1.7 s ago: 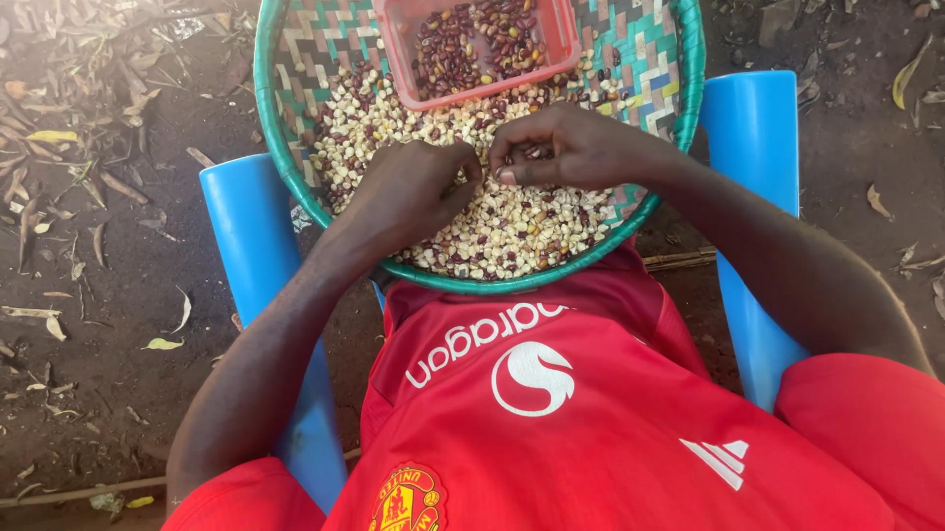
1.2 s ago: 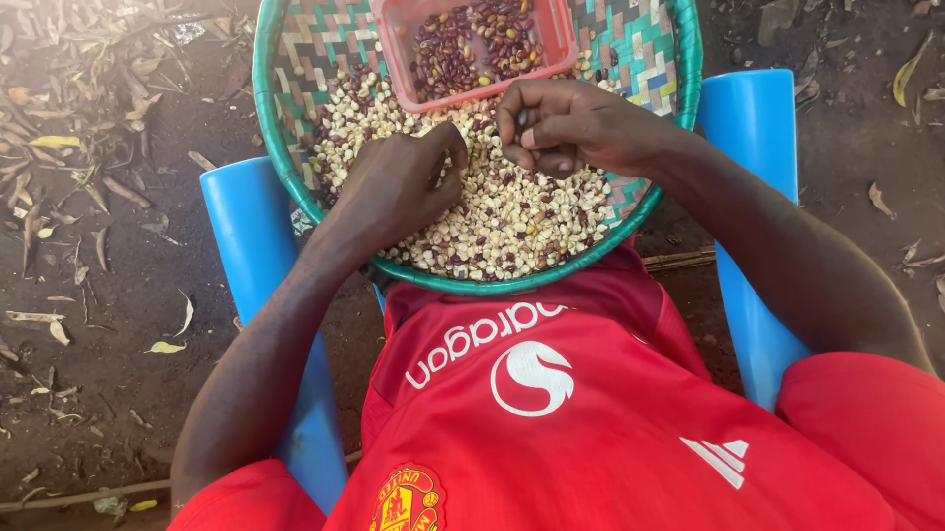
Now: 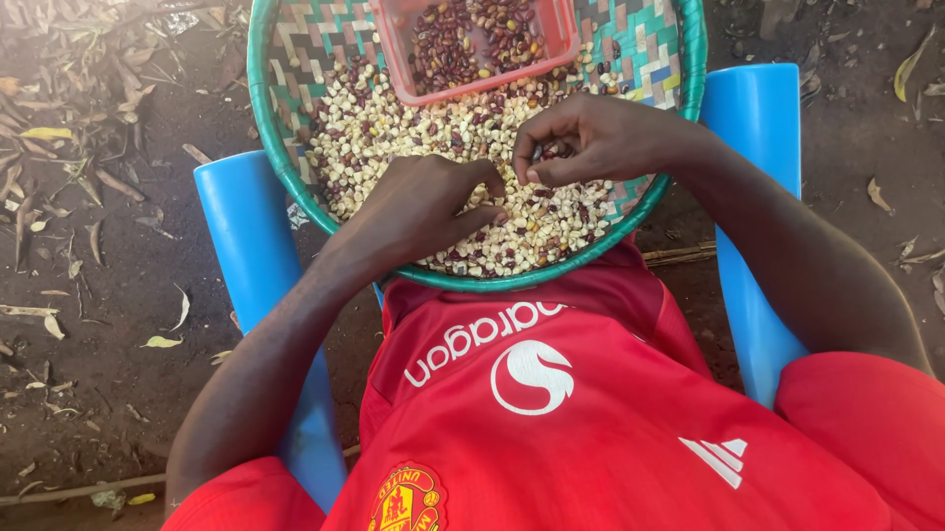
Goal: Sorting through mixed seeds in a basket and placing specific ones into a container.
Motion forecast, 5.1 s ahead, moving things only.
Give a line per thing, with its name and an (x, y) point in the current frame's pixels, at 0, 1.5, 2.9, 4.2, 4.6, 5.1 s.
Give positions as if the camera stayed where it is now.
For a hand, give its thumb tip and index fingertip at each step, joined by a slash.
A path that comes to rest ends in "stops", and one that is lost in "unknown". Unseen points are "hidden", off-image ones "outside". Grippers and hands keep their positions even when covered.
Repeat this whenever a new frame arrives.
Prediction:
handful of dark red beans: (554, 150) (556, 165) (560, 185) (541, 194) (543, 178) (544, 156)
left hand: (488, 216)/(488, 197) (489, 223)/(488, 201) (500, 239)/(504, 206) (495, 188)/(473, 199) (490, 172)/(481, 191) (518, 190)/(555, 182)
right hand: (534, 173)/(532, 183) (546, 196)/(534, 194) (549, 218)/(546, 218) (538, 221)/(524, 214) (530, 201)/(523, 202) (514, 237)/(492, 208)

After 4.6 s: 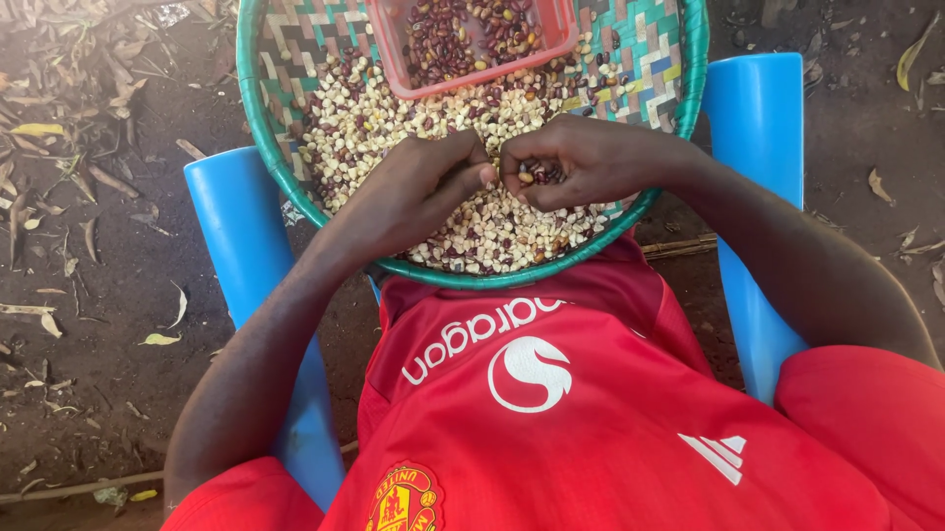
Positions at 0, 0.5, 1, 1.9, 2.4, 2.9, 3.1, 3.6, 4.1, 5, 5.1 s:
handful of dark red beans: (540, 173) (541, 150) (542, 125) hidden hidden hidden hidden hidden hidden hidden hidden
left hand: (486, 167)/(477, 186) (514, 185)/(552, 177) (495, 186)/(503, 165) (440, 200)/(454, 206) (449, 193)/(453, 171) (466, 198)/(467, 185) (452, 195)/(448, 178) (467, 188)/(464, 165) (462, 185)/(465, 172) (451, 165)/(460, 160) (447, 167)/(462, 158)
right hand: (528, 196)/(520, 197) (512, 233)/(489, 203) (519, 153)/(515, 153) (600, 112)/(559, 78) (518, 166)/(484, 137) (539, 190)/(527, 182) (527, 167)/(505, 140) (507, 191)/(492, 179) (502, 192)/(494, 183) (526, 157)/(514, 160) (537, 144)/(525, 150)

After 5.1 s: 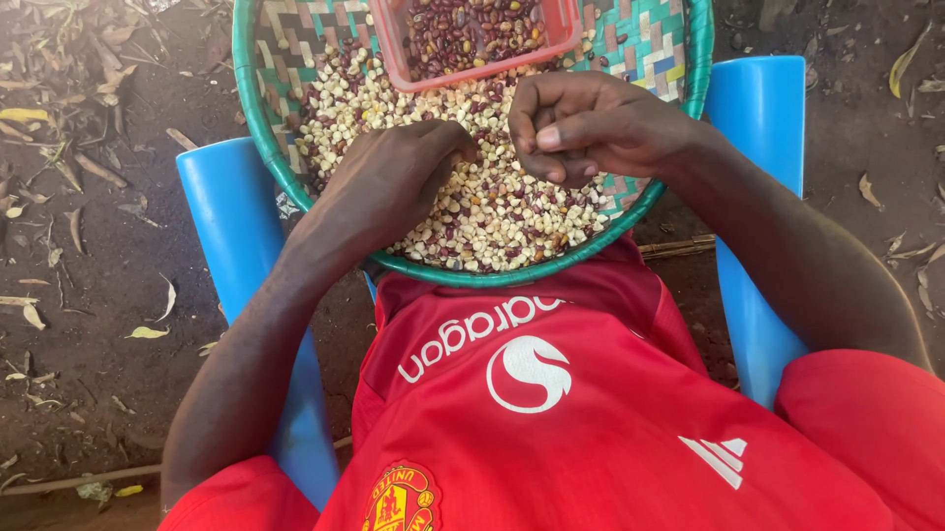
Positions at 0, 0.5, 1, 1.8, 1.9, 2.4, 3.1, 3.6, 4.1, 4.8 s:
handful of red and brown beans: hidden (529, 172) (523, 176) (534, 154) (533, 169) (543, 151) (522, 193) hidden hidden (540, 166)
left hand: (449, 163)/(465, 154) (472, 212)/(471, 189) (480, 208)/(472, 196) (453, 181)/(463, 177) (450, 176)/(466, 177) (480, 208)/(482, 193) (475, 180)/(465, 180) (464, 161)/(468, 161) (462, 171)/(464, 167) (461, 166)/(471, 165)
right hand: (544, 142)/(531, 147) (514, 201)/(500, 187) (507, 208)/(498, 194) (513, 166)/(511, 179) (513, 196)/(509, 197) (512, 165)/(517, 187) (513, 223)/(503, 212) (527, 141)/(499, 170) (523, 175)/(501, 181) (519, 198)/(517, 190)

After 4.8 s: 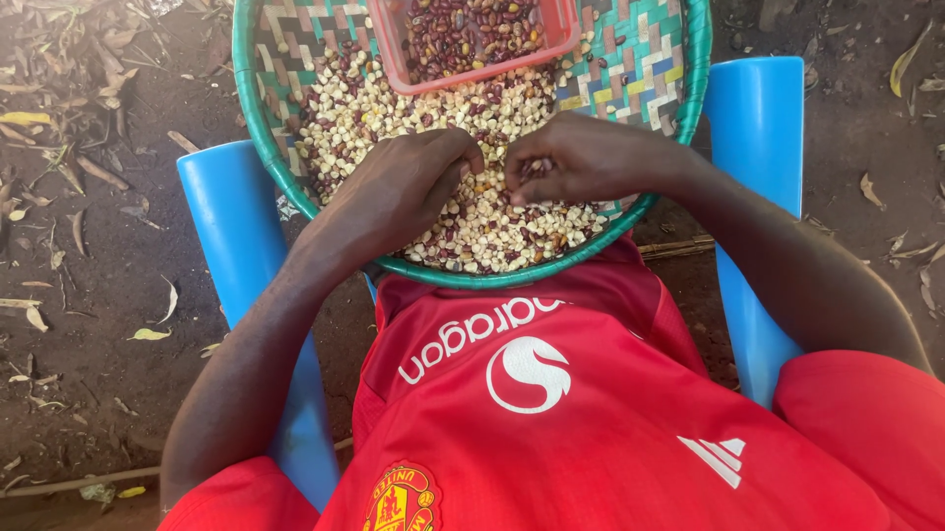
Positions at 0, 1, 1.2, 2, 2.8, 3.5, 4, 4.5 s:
handful of red and brown beans: (537, 167) hidden hidden (530, 184) (529, 177) (542, 151) (549, 126) (533, 183)
left hand: (459, 166)/(469, 166) (476, 215)/(484, 195) (477, 209)/(471, 198) (461, 201)/(464, 176) (461, 216)/(457, 201) (462, 182)/(464, 180) (466, 186)/(462, 181) (484, 228)/(482, 208)
right hand: (517, 198)/(515, 191) (530, 144)/(502, 164) (519, 156)/(502, 170) (513, 213)/(516, 212) (515, 212)/(510, 198) (514, 181)/(521, 188) (518, 147)/(515, 161) (517, 215)/(511, 203)

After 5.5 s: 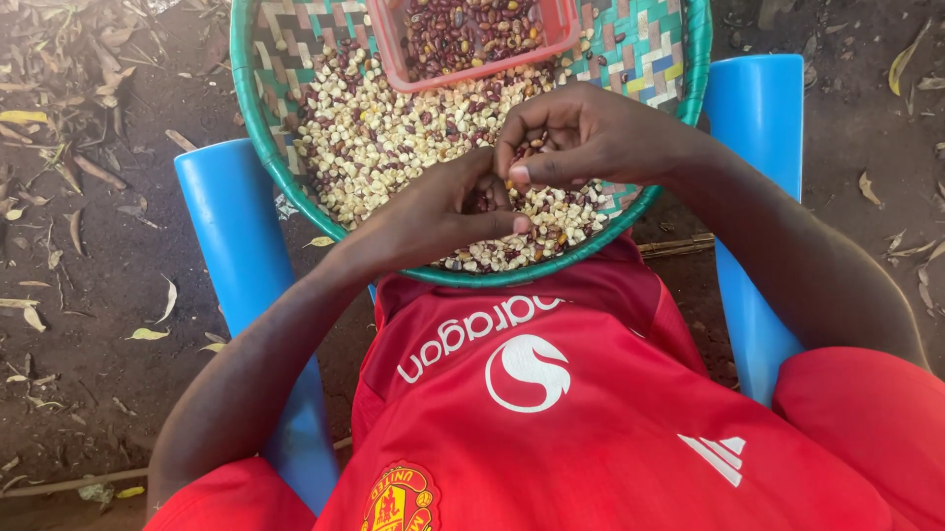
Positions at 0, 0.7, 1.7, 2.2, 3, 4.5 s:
handful of red and brown beans: (536, 145) (547, 123) (522, 172) (513, 178) (537, 187) (546, 147)
left hand: (524, 227)/(508, 204) (483, 153)/(483, 186) (452, 208)/(453, 200) (464, 177)/(449, 189) (437, 217)/(446, 203) (467, 194)/(439, 190)
right hand: (521, 178)/(508, 178) (527, 156)/(524, 153) (504, 195)/(500, 188) (495, 201)/(491, 193) (518, 218)/(520, 217) (520, 174)/(500, 183)

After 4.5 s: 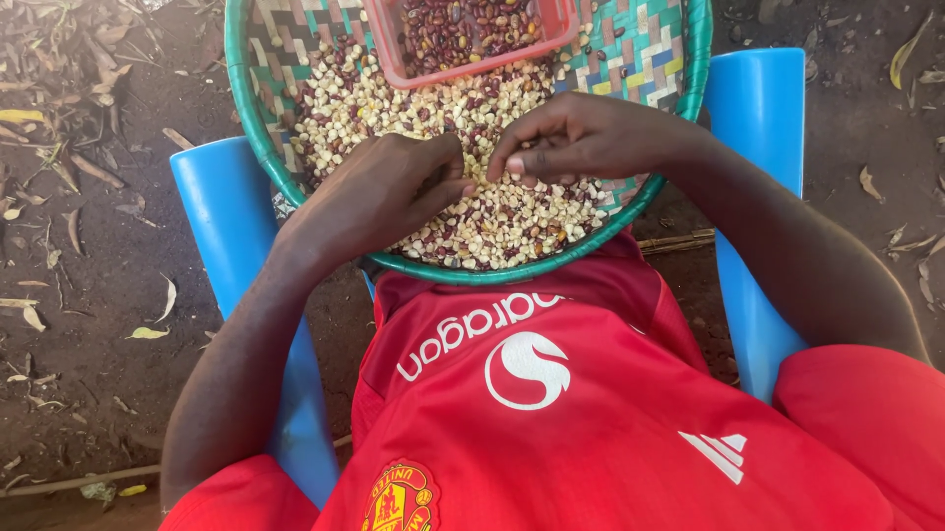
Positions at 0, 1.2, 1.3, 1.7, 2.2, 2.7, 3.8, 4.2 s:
handful of red and brown beans: (543, 143) (532, 155) (538, 149) (527, 194) (529, 180) (512, 199) (509, 140) (506, 137)
left hand: (464, 191)/(436, 188) (466, 225)/(463, 220) (463, 217)/(462, 213) (475, 239)/(470, 224) (469, 220)/(459, 210) (462, 192)/(448, 192) (461, 176)/(458, 162) (466, 171)/(465, 157)
right hand: (517, 171)/(498, 180) (504, 184)/(505, 184) (507, 177)/(511, 179) (513, 228)/(511, 217) (521, 206)/(516, 208) (500, 229)/(501, 224) (491, 172)/(485, 162) (494, 162)/(485, 155)

